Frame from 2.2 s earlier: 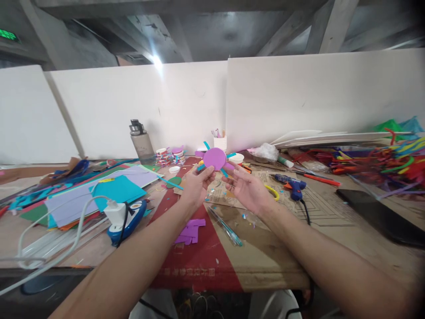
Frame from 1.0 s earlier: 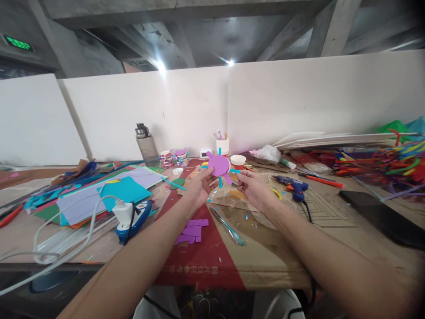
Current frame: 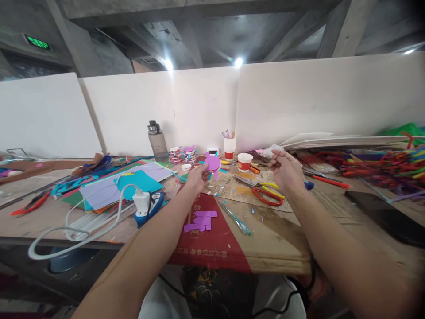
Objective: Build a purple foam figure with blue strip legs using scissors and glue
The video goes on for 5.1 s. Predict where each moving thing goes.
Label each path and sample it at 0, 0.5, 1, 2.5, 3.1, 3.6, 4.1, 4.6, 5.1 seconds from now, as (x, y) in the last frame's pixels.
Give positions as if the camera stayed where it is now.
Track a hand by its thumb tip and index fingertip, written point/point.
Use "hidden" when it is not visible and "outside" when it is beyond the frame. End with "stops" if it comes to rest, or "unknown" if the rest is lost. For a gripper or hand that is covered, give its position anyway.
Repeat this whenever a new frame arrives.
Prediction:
purple foam figure with blue strips: (212, 164) (204, 164) (222, 167) (221, 182) (217, 178) stops
left hand: (210, 162)/(206, 166) (203, 162)/(198, 164) (218, 165)/(216, 165) (236, 167)/(237, 171) unknown
right hand: (271, 156)/(274, 153) (320, 143)/(324, 147) (241, 171)/(239, 173) (221, 198)/(224, 207) (156, 153)/(156, 162) (241, 164)/(238, 169) (301, 197)/(311, 195) (300, 183)/(304, 190) (298, 180)/(295, 185)

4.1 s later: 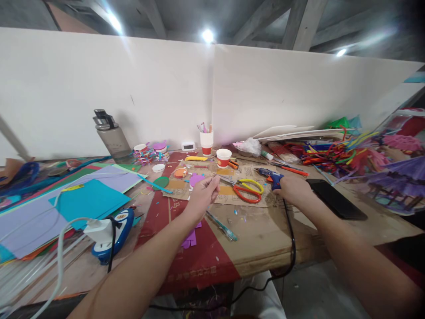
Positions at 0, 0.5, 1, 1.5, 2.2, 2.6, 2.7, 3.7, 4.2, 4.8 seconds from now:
left hand: (222, 176)/(218, 191) (225, 178)/(222, 193) (235, 189)/(235, 183) (228, 183)/(224, 187) (227, 184)/(224, 189) (227, 186)/(224, 190) (227, 186)/(224, 190) (229, 185)/(224, 189) (225, 183)/(222, 188) (225, 183)/(221, 188)
right hand: (275, 190)/(282, 188) (276, 180)/(279, 186) (274, 177)/(272, 182) unknown

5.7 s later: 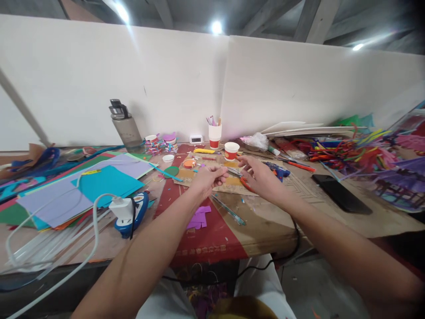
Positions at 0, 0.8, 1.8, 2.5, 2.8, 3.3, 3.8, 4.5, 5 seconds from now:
left hand: (231, 168)/(226, 174) (228, 164)/(226, 169) (227, 176)/(224, 182) (227, 169)/(225, 176) (235, 167)/(236, 175) (222, 157)/(218, 162) (223, 160)/(223, 163) (234, 170)/(232, 173) (234, 170)/(228, 171)
right hand: (242, 172)/(235, 165) (246, 191)/(246, 195) (248, 172)/(250, 175) (235, 188)/(234, 191) (236, 174)/(236, 178) (231, 187)/(222, 167) (250, 148)/(247, 152) (228, 168)/(229, 161) (228, 169)/(228, 161)

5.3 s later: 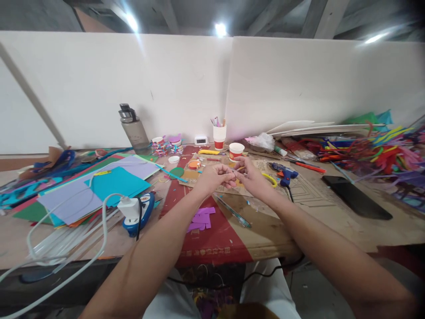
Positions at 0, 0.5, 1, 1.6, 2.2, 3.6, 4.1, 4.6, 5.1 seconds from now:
red and yellow scissors: (266, 180) (266, 180) (266, 180) (266, 180) (266, 180) (266, 180) (266, 180) (266, 180) (252, 181)
clear teal pen: (234, 213) (234, 213) (234, 213) (234, 213) (234, 213) (234, 183) (237, 184) (233, 180) (233, 186)
left hand: (240, 176)/(234, 178) (239, 171)/(233, 178) (234, 162)/(245, 174) (217, 157)/(221, 163) (239, 196)/(241, 196) (228, 184)/(231, 181) (230, 182)/(235, 182) (224, 180)/(228, 180) (223, 183)/(234, 180)
right hand: (234, 173)/(234, 162) (242, 164)/(236, 161) (238, 176)/(230, 174) (270, 250)/(252, 249) (267, 225)/(256, 227) outside (238, 241)/(221, 227) (253, 208)/(256, 220) (262, 186)/(260, 181)

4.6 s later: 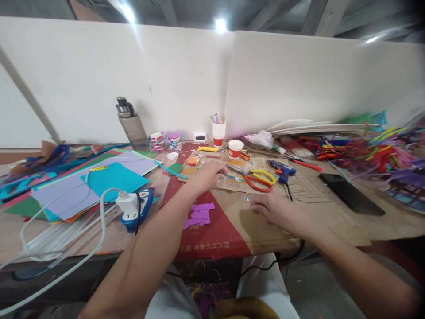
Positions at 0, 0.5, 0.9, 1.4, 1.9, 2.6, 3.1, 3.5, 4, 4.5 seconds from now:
red and yellow scissors: (254, 179) (251, 178) (252, 192) stops
clear teal pen: (232, 176) (233, 182) (236, 181) (236, 187) (236, 188) (237, 188) (239, 188) (239, 189) (239, 189) (236, 187)
left hand: (223, 176)/(228, 177) (222, 180)/(233, 176) (223, 179)/(234, 179) (227, 183)/(235, 185) (228, 184)/(236, 186) (229, 185)/(237, 187) (230, 185)/(237, 188) (230, 187)/(237, 188) (230, 187)/(238, 189) (229, 185)/(233, 189)
right hand: (252, 204)/(255, 215) (261, 182)/(259, 178) (261, 194)/(261, 193) (247, 165)/(249, 164) unknown

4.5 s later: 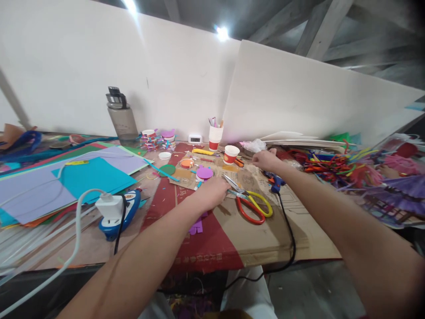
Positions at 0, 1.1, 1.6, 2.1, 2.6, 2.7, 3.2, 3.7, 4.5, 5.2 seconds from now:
clear teal pen: (231, 194) (231, 190) (231, 191) (231, 192) (231, 193) (231, 191) (224, 173) (227, 170) (221, 166) (228, 171)
left hand: (224, 192)/(227, 196) (224, 192)/(225, 194) (223, 191)/(223, 193) (221, 192)/(224, 195) (222, 193)/(224, 196) (221, 191)/(223, 194) (220, 178)/(221, 178) (224, 177)/(227, 177) (217, 173)/(219, 172) (223, 178)/(225, 175)
right hand: (255, 164)/(254, 166) (274, 247)/(263, 245) (256, 166)/(253, 169) (253, 163)/(256, 160) (254, 157)/(257, 158) (253, 155)/(253, 158) (259, 175)/(254, 181) (239, 184)/(239, 165) unknown

